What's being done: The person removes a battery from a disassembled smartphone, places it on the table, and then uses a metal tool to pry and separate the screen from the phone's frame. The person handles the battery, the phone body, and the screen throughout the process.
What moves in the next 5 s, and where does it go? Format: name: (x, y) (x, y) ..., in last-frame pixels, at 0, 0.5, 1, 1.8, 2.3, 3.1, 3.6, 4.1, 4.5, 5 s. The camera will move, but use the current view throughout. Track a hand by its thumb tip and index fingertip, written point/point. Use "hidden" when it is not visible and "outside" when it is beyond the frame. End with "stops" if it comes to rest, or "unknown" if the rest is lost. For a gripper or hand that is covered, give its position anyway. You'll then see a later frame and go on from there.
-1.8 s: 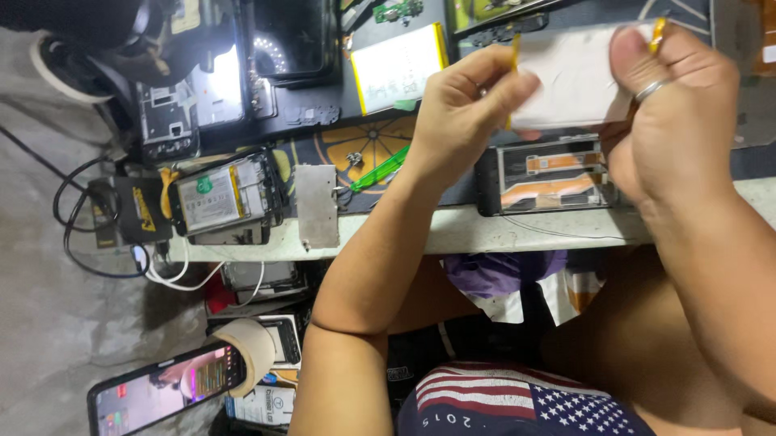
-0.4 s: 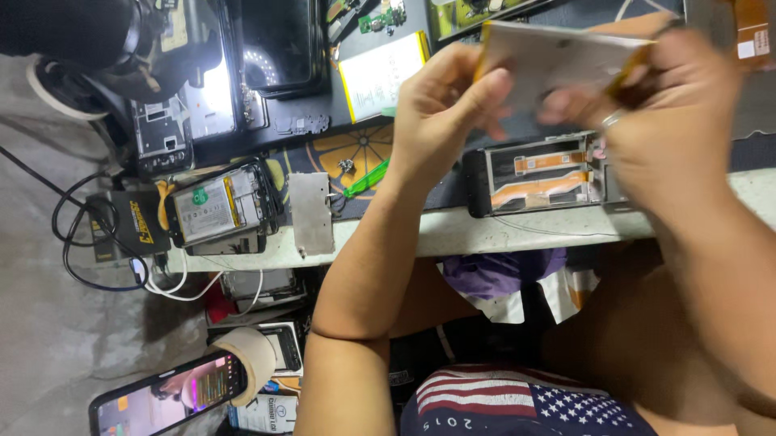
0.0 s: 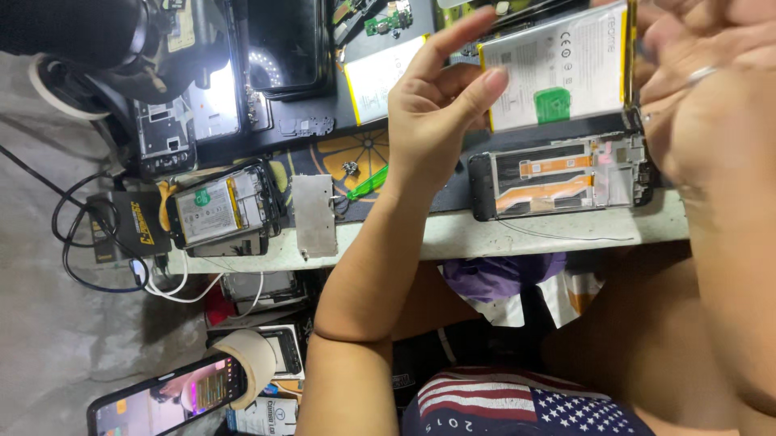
silver phone battery with yellow edges and green sticker: (558, 69) (561, 104) (578, 88) (601, 86) (583, 93) (521, 47) (484, 56) (481, 57) (492, 57) (500, 57)
left hand: (499, 83)/(484, 33) (522, 93)/(515, 107) (540, 101)/(533, 98) (543, 121)/(529, 125) (528, 92)/(518, 114) (500, 89)/(480, 55) (495, 82)/(451, 46) (492, 80)/(451, 44) (500, 88)/(460, 45) (505, 88)/(461, 44)
right hand: (655, 39)/(646, 27) (607, 33)/(591, 79) (635, 27)/(608, 39) (629, 39)/(627, 61) (641, 32)/(607, 78) (561, 91)/(564, 46) (549, 88)/(550, 43) (556, 76)/(560, 54) (564, 77)/(598, 39) (568, 70)/(601, 30)

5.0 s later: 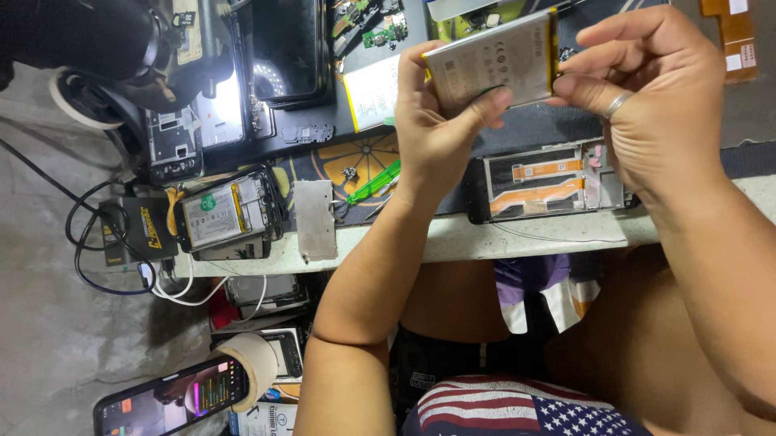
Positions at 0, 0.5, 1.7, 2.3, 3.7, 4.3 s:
silver phone battery with yellow edges and green sticker: (492, 64) (490, 80) (384, 86) (379, 105) stops
black phone frame with orange flex cables: (553, 180) (553, 180) (553, 180) (553, 180) (535, 175) (534, 178)
left hand: (502, 95)/(459, 54) (497, 92)/(464, 62) (405, 111)/(385, 67) (425, 116)/(419, 101) (495, 218)/(478, 144) (491, 215)/(453, 143)
right hand: (563, 78)/(593, 39) (564, 88)/(581, 31) (691, 84)/(696, 71) (641, 173)/(645, 106) (605, 209)/(592, 128) (610, 217)/(588, 128)

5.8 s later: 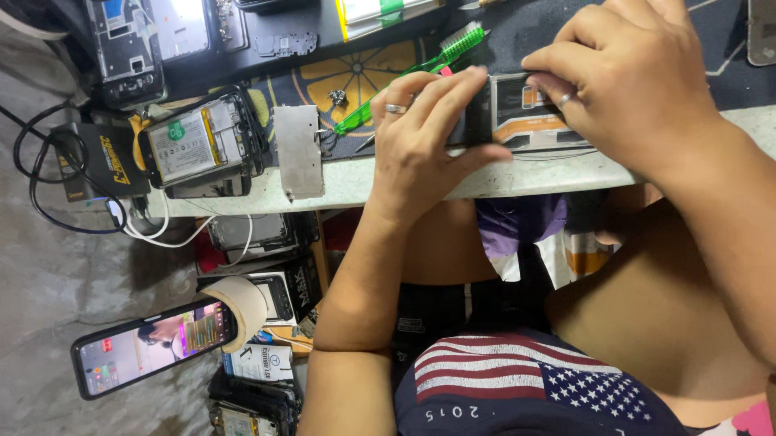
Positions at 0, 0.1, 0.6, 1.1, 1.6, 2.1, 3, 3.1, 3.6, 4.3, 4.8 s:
black phone frame with orange flex cables: (561, 110) (559, 113) (561, 113) (564, 99) (564, 99) (569, 105) (557, 103) (558, 101) (570, 96) (567, 100) (566, 111)
left hand: (513, 154)/(477, 73) (517, 169)/(478, 55) (503, 179)/(483, 56) (496, 165)/(466, 41) (498, 168)/(472, 48) (505, 105)/(492, 52) (507, 81)/(500, 64) (506, 83)/(499, 78) (513, 76)/(502, 56) (556, 81)/(552, 77) (554, 84)/(559, 73)
right hand: (547, 87)/(547, 73) (539, 85)/(546, 77) (537, 84)/(536, 85) (536, 78)/(530, 78) (530, 91)/(513, 76) (587, 83)/(573, 65) (586, 70)/(573, 67) (582, 63)/(575, 66) (588, 71)/(589, 47) (586, 60)/(586, 56) (594, 74)/(592, 68)

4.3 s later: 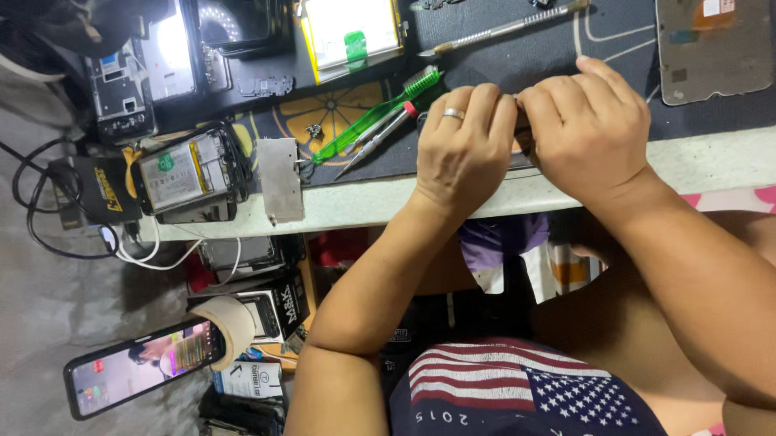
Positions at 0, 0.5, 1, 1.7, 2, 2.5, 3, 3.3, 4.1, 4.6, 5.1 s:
black phone frame with orange flex cables: (519, 131) (520, 140) (527, 134) (531, 131) (537, 132) (543, 132) (535, 133) stops
left hand: (503, 115)/(500, 112) (502, 118)/(505, 109) (517, 111)/(523, 96) (529, 120)/(527, 95) (532, 123)/(531, 101) (522, 116)/(536, 74) (511, 114)/(530, 74) (503, 118)/(530, 74) (522, 115)/(522, 95) (523, 127)/(523, 105) (514, 127)/(522, 109)
right hand: (527, 98)/(526, 95) (535, 110)/(533, 104) (549, 112)/(542, 90) (562, 101)/(556, 106) (570, 101)/(560, 107) (553, 97)/(553, 105) (557, 118)/(545, 96) (551, 109)/(542, 109) (555, 118)/(539, 98) (548, 114)/(548, 107) (546, 118)/(554, 110)

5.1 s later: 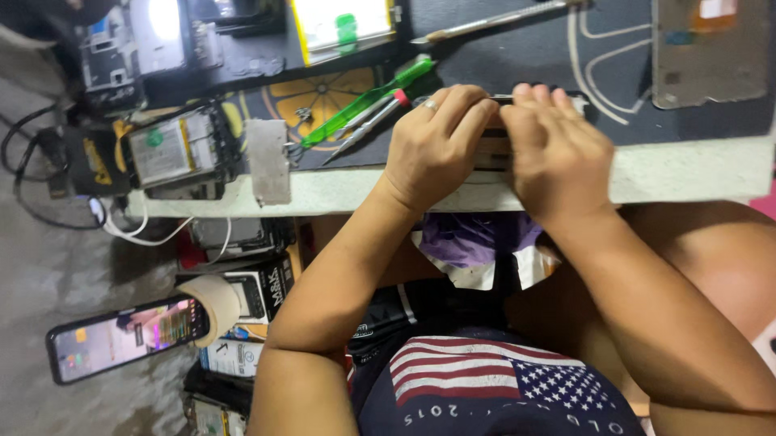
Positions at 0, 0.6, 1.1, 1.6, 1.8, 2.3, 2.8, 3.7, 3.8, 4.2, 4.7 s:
left hand: (483, 121)/(490, 103) (463, 119)/(463, 95) (460, 121)/(469, 94) (456, 124)/(461, 96) (460, 125)/(460, 101) (450, 124)/(454, 92) (463, 145)/(449, 122) (439, 150)/(453, 139) (440, 149)/(455, 140) (443, 154)/(455, 149) (421, 160)/(439, 151)
right hand: (515, 113)/(523, 106) (500, 121)/(518, 71) (501, 123)/(485, 92) (501, 114)/(491, 100) (486, 113)/(497, 107) (498, 115)/(495, 110) (491, 126)/(491, 105) (508, 159)/(489, 128) (509, 169)/(489, 133) (502, 182)/(494, 139) (519, 191)/(512, 146)

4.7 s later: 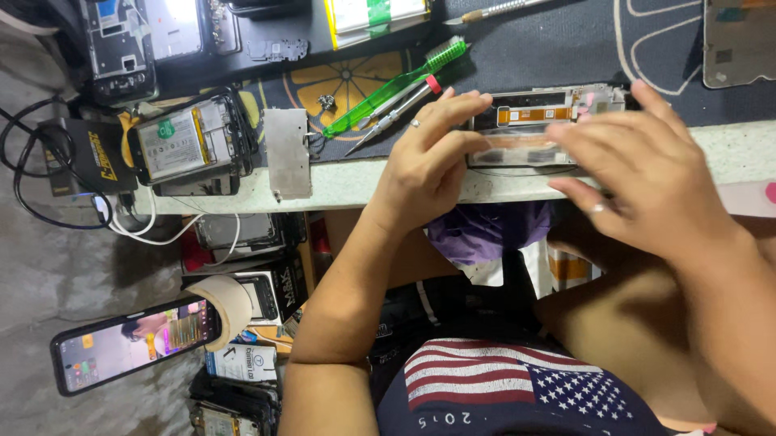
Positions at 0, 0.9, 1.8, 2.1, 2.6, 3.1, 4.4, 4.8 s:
black phone frame with orange flex cables: (535, 127) (546, 124) (545, 121) (543, 123) (549, 128) (560, 124) (545, 124) (547, 118)
left hand: (453, 151)/(476, 141) (516, 180)/(501, 78) (516, 180)/(494, 73) (514, 179)/(494, 76) (511, 178)/(486, 70) (510, 170)/(500, 90) (482, 125)/(481, 115) (479, 124)/(467, 93)
right hand: (558, 182)/(556, 135) (606, 107)/(585, 101) (564, 104)/(555, 108) (575, 92)/(566, 98) (593, 109)/(577, 106) (639, 111)/(672, 56) (620, 84)/(612, 74) (630, 85)/(612, 77)

